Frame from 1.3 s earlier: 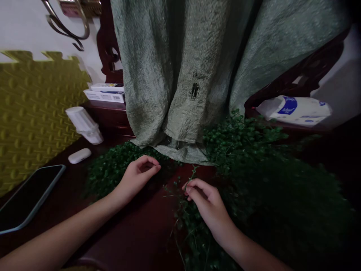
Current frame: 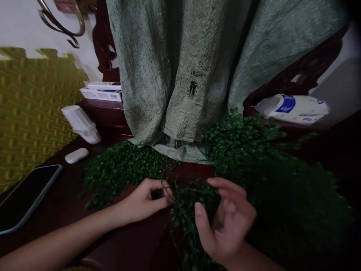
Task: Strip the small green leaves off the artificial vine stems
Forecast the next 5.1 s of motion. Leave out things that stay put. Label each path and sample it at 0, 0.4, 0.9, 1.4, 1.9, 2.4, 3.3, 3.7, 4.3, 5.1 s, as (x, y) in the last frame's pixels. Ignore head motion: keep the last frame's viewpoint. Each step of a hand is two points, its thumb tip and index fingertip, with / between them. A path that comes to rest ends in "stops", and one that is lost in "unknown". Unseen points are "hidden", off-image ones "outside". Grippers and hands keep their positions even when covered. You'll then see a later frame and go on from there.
green artificial vine sprig: (186, 215) (186, 221) (185, 224) (185, 229) (184, 234) (183, 239) (184, 239) (187, 226) (188, 220) (184, 228)
left hand: (174, 198)/(170, 204) (173, 197)/(170, 203) (175, 198)/(173, 204) (174, 208)/(174, 209) (173, 210)/(170, 219) (169, 214)/(162, 224) (167, 210)/(157, 222) (165, 184)/(170, 183) (151, 162)/(152, 161) (177, 202)/(178, 201)
right hand: (201, 208)/(212, 196) (179, 207)/(176, 211) (178, 202)/(172, 206) (180, 205)/(176, 215) (179, 211)/(178, 220) (177, 219)/(176, 228) (184, 211)/(178, 222) (187, 196)/(183, 202) (193, 189)/(187, 191) (184, 201)/(176, 203)

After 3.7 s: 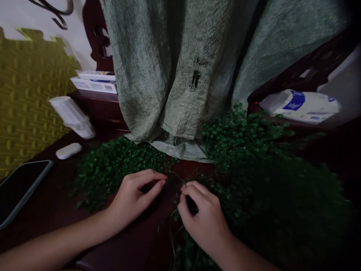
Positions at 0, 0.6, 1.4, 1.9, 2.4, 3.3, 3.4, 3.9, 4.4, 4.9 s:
green artificial vine sprig: (185, 230) (187, 223) (182, 232) (183, 235) (183, 237) (182, 239) (182, 239) (180, 243) (179, 245) (181, 237)
left hand: (163, 183)/(168, 182) (148, 160)/(149, 158) (175, 204)/(176, 202) (173, 200)/(173, 198) (175, 203)/(174, 200) (174, 210)/(169, 201) (175, 212)/(169, 202) (172, 215)/(163, 204) (168, 219)/(158, 201) (165, 202)/(165, 198)
right hand: (186, 196)/(181, 203) (192, 190)/(186, 193) (182, 202)/(174, 205) (175, 207)/(172, 203) (176, 206)/(172, 207) (181, 204)/(178, 215) (181, 205)/(178, 218) (180, 211)/(177, 230) (179, 216)/(177, 235) (181, 209)/(174, 217)

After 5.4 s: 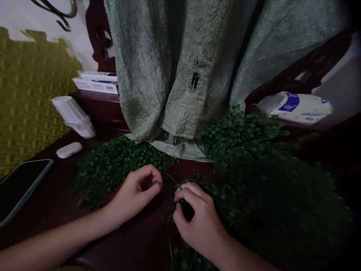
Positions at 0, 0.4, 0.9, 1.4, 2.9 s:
green artificial vine sprig: (182, 232) (183, 232) (186, 223) (183, 227) (181, 234)
left hand: (163, 184)/(161, 186) (156, 181)/(156, 185) (156, 177)/(156, 182) (173, 195)/(178, 191) (170, 206)/(169, 211)
right hand: (181, 206)/(174, 205) (180, 203)/(176, 205) (186, 188)/(183, 193) (181, 191)/(176, 196) (176, 205)/(173, 211)

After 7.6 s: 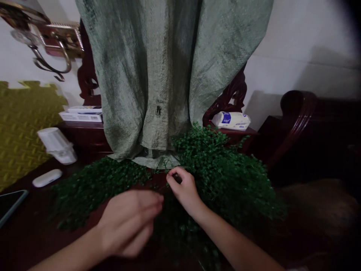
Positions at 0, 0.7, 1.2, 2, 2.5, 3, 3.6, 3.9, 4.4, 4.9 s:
green artificial vine sprig: (179, 211) (168, 201) (166, 200) (164, 203) (164, 204) (163, 205) (165, 207) (165, 208) stops
left hand: (153, 205)/(162, 202) (159, 179)/(163, 177) (159, 183)/(161, 179) (160, 187)/(163, 188) (162, 189)/(159, 191) (162, 184)/(161, 191) (160, 187)/(162, 186) (158, 191)/(163, 190) (158, 189)/(161, 190) (159, 191)/(161, 193)
right hand: (169, 175)/(167, 179) (164, 182)/(159, 177) (168, 189)/(166, 172) (168, 185)/(163, 179) (167, 184)/(163, 182) (164, 184)/(155, 181) (162, 183)/(163, 187) (161, 186)/(161, 189) (160, 185)/(159, 188) (158, 189)/(161, 191)

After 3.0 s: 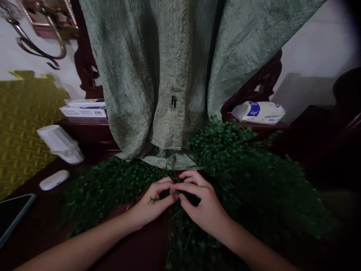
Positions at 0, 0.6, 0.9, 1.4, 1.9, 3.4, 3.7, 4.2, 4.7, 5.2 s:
green artificial vine sprig: (184, 220) (186, 221) (186, 223) (184, 222) (183, 224) (187, 224) (190, 225) (191, 225) (189, 219) (185, 225)
left hand: (180, 193)/(179, 201) (178, 196)/(180, 195) (176, 200)/(180, 199) (175, 198)/(179, 200) (176, 201)/(179, 203) (173, 210)/(178, 214) (175, 213)/(179, 217) (175, 213)/(180, 217) (175, 201)/(176, 202) (175, 196)/(177, 197)
right hand: (183, 193)/(171, 190) (179, 191)/(181, 195) (178, 194)/(179, 197) (178, 194)/(177, 198) (175, 199)/(179, 201) (184, 186)/(191, 192) (184, 184)/(191, 191) (183, 185)/(176, 176) (188, 178)/(181, 171) (188, 198)/(182, 201)

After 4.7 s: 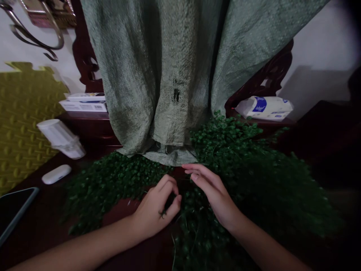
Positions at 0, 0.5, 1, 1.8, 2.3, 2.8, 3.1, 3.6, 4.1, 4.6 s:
green artificial vine sprig: (191, 215) (187, 221) (188, 223) (187, 224) (187, 223) stops
left hand: (177, 197)/(178, 199) (176, 192)/(179, 193) (178, 192)/(184, 193) (180, 195)/(186, 195) (179, 189)/(182, 188) (178, 188)/(183, 188) (178, 188)/(181, 194) (180, 193)/(182, 197) stops
right hand: (190, 175)/(183, 167) (190, 195)/(184, 197) (189, 190)/(183, 193) (190, 188)/(182, 189) (185, 193)/(184, 192) (185, 188)/(182, 192) (193, 189)/(188, 188) (192, 192)/(190, 195) (189, 188)/(185, 193) (183, 191)/(178, 195)

